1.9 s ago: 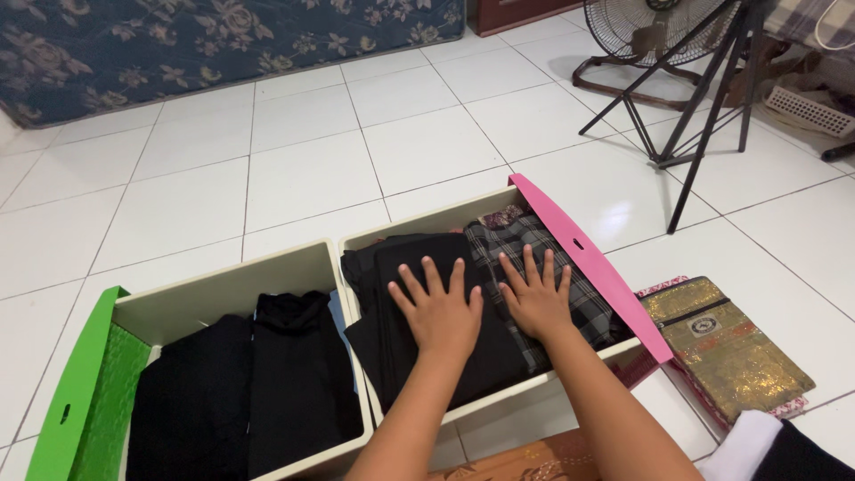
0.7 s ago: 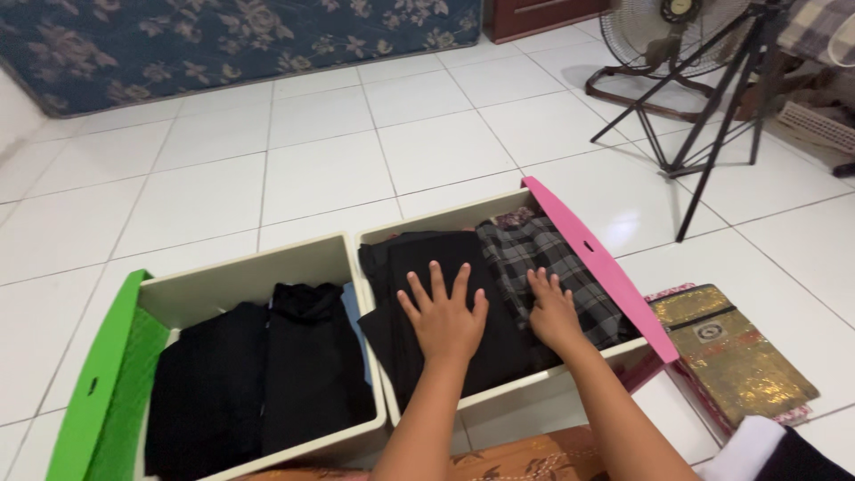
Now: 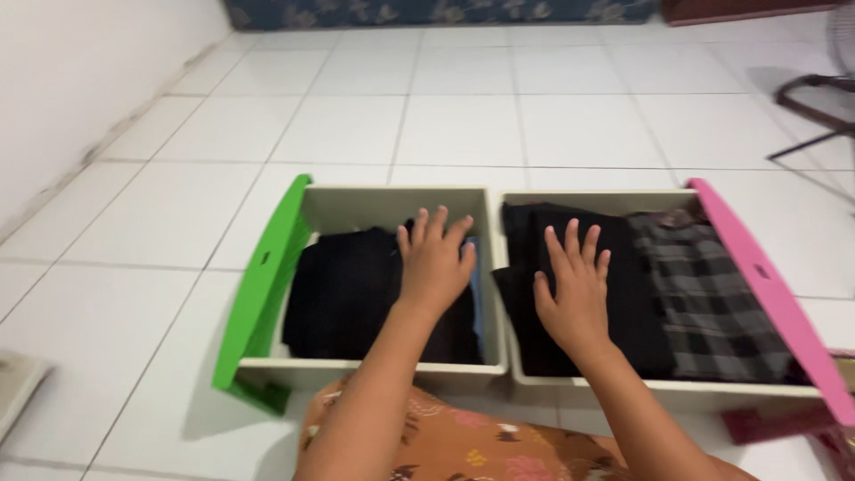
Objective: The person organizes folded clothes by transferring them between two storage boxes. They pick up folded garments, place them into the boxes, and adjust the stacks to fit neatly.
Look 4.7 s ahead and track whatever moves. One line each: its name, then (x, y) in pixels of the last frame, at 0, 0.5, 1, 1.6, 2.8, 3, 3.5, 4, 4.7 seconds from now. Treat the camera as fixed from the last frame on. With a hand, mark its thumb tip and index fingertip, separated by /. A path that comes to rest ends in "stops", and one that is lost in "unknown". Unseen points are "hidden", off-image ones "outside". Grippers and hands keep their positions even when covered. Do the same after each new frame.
folded black trousers: (452, 327) (402, 298) (426, 279) (417, 304) (423, 303) (426, 299) (422, 285) (426, 296) (423, 301)
left hand: (470, 249)/(466, 221) (386, 266)/(376, 254) (372, 267)/(365, 258) (377, 267)/(370, 262) (395, 272)/(387, 266) (398, 273)/(389, 266) (397, 273)/(389, 267) (397, 273)/(389, 269) (404, 267)/(383, 280)
right hand: (540, 277)/(551, 230) (422, 306)/(412, 264) (385, 310)/(387, 290) (434, 312)/(421, 292) (454, 313)/(461, 307) (453, 313)/(461, 308) (429, 317)/(435, 290) (437, 312)/(456, 311) (417, 282)/(418, 282)

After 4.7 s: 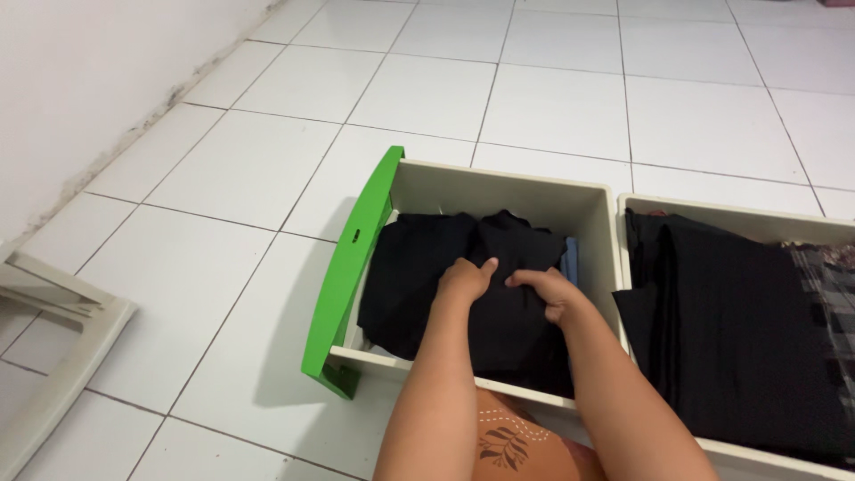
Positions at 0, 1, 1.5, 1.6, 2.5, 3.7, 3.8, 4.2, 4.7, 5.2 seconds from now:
folded black trousers: (512, 301) (825, 341) outside outside outside outside outside outside (801, 323) (817, 332)
left hand: (496, 261)/(466, 270) (711, 278)/(747, 322) outside outside/(829, 300) outside/(831, 298) outside outside outside/(819, 203) (660, 274)/(637, 264) (643, 271)/(629, 294)
right hand: (511, 281)/(509, 280) outside/(843, 291) outside outside outside outside outside outside outside (718, 367)/(735, 305)

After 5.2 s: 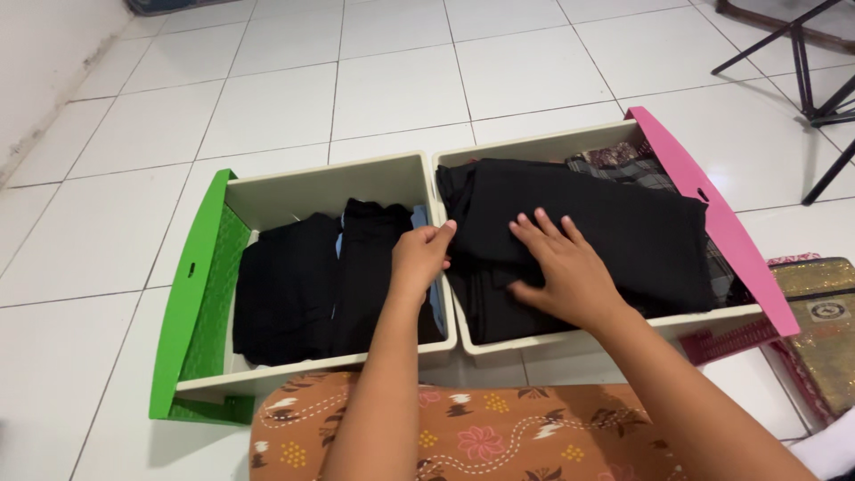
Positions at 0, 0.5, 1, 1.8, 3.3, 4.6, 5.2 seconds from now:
folded black trousers: (581, 230) (590, 223) (584, 225) (564, 213) (581, 224) (659, 230) (661, 205)
left hand: (453, 223)/(453, 245) (460, 210)/(469, 233) (533, 197)/(526, 199) (473, 160)/(460, 181) (496, 203)/(464, 202) (605, 133)/(616, 122) (663, 263)/(647, 218)
right hand: (522, 284)/(518, 229) (561, 225)/(544, 221) (546, 261)/(578, 206) (660, 257)/(652, 230) (660, 209)/(647, 224) (676, 276)/(648, 281) (658, 283)/(686, 242)

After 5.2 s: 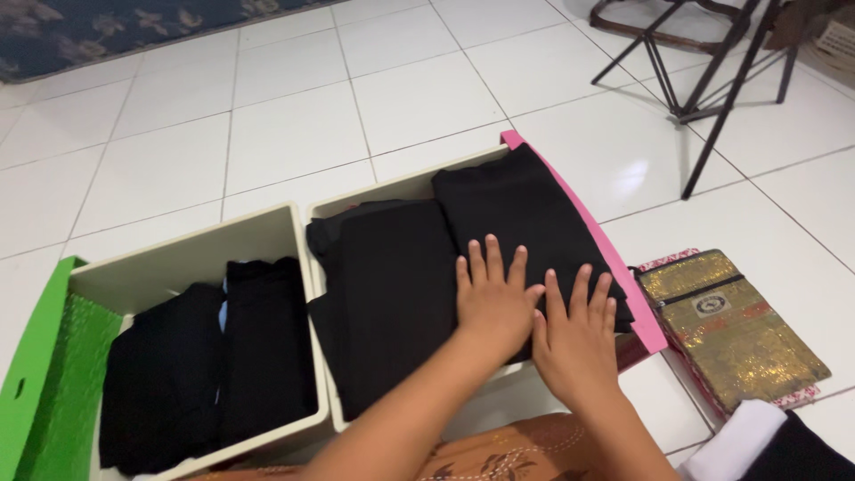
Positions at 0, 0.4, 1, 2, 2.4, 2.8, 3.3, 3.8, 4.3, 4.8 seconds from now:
folded black trousers: (528, 234) (556, 233) stops
folded black trousers: (267, 347) (267, 347) (267, 347) (252, 335) (270, 330) (266, 328) (265, 331) (259, 337) (216, 317) (206, 283)
left hand: (541, 291)/(521, 247) (528, 301)/(510, 259) (244, 321)/(235, 294) (191, 327)/(196, 313) (192, 331)/(196, 319) (213, 338)/(214, 329) (214, 312)/(244, 347) (212, 320)/(217, 320) (126, 320)/(135, 315) (77, 285)/(91, 277)
right hand: (536, 316)/(555, 269) (525, 314)/(542, 272) (284, 355)/(271, 307) (232, 428)/(248, 384) (295, 377)/(276, 390) (253, 420)/(296, 385) (239, 361)/(242, 335) (228, 296)/(239, 289) (236, 276)/(238, 297) (238, 241)/(244, 247)

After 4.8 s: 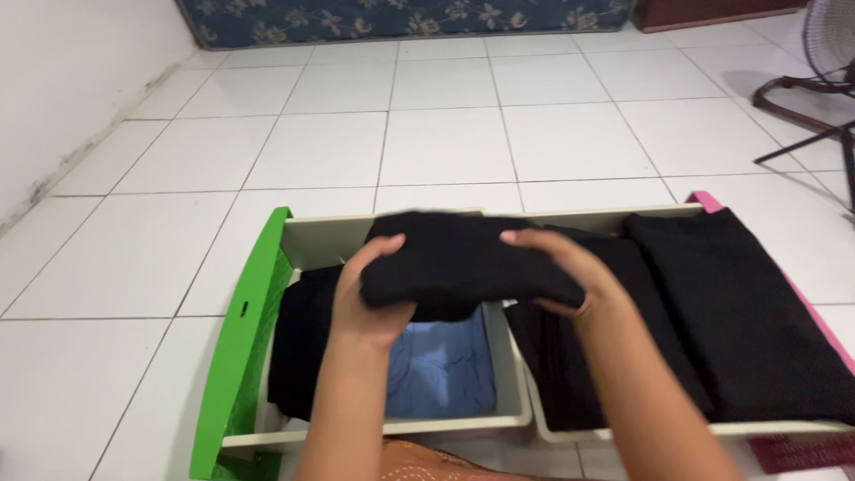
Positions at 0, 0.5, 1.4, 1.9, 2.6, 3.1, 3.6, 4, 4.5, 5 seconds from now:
folded black trousers: (465, 265) (615, 290) (628, 303) (628, 310) (643, 314) (644, 296) (639, 249) (621, 292) (635, 285) (630, 310)
left hand: (391, 239)/(401, 235) (575, 298)/(557, 280) (600, 336)/(585, 319) (577, 229)/(568, 218) (643, 313)/(668, 316) (593, 320)/(625, 292) (590, 202)/(566, 214) (574, 235)/(567, 246) (595, 339)/(550, 275) (595, 373)/(555, 321)
right hand: (511, 235)/(497, 241) (659, 294)/(677, 281) (686, 330)/(709, 317) (667, 334)/(691, 295) (673, 336)/(744, 289) (703, 336)/(710, 310) (683, 186)/(688, 201) (675, 258)/(695, 246) (714, 340)/(729, 320) (717, 365)/(726, 346)

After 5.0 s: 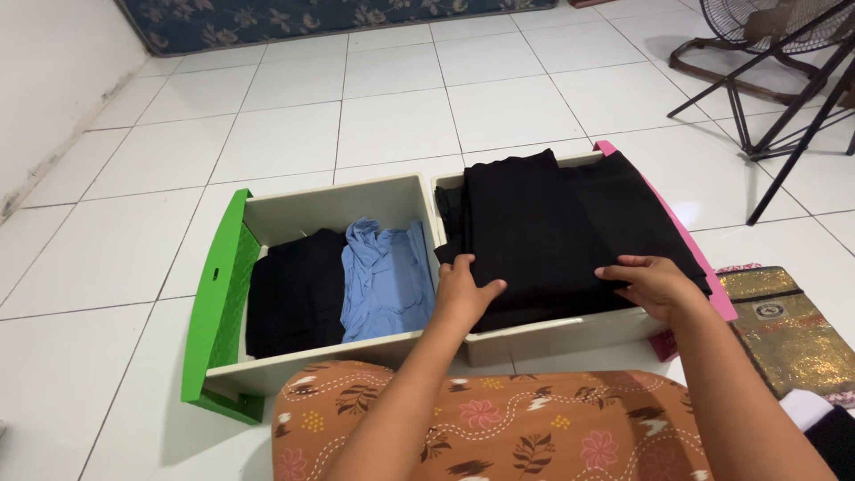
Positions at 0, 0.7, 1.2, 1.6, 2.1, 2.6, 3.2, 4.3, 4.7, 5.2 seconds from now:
folded black trousers: (534, 238) (526, 223) (522, 220) (525, 208) (526, 222) (516, 232) (510, 216) stops
left hand: (505, 286)/(474, 252) (481, 278)/(459, 246) (469, 254)/(479, 259) (468, 214)/(451, 211) (492, 192)/(485, 156) (473, 202)/(466, 175) (521, 231)/(502, 206) (523, 256)/(514, 228) stops
right hand: (604, 272)/(615, 260) (577, 244)/(595, 233) (509, 297)/(516, 247) (528, 274)/(526, 247) (527, 286)/(529, 253) (489, 310)/(499, 267) (525, 271)/(534, 237) (544, 257)/(548, 230) (584, 252)/(597, 227) (532, 259)/(528, 233)

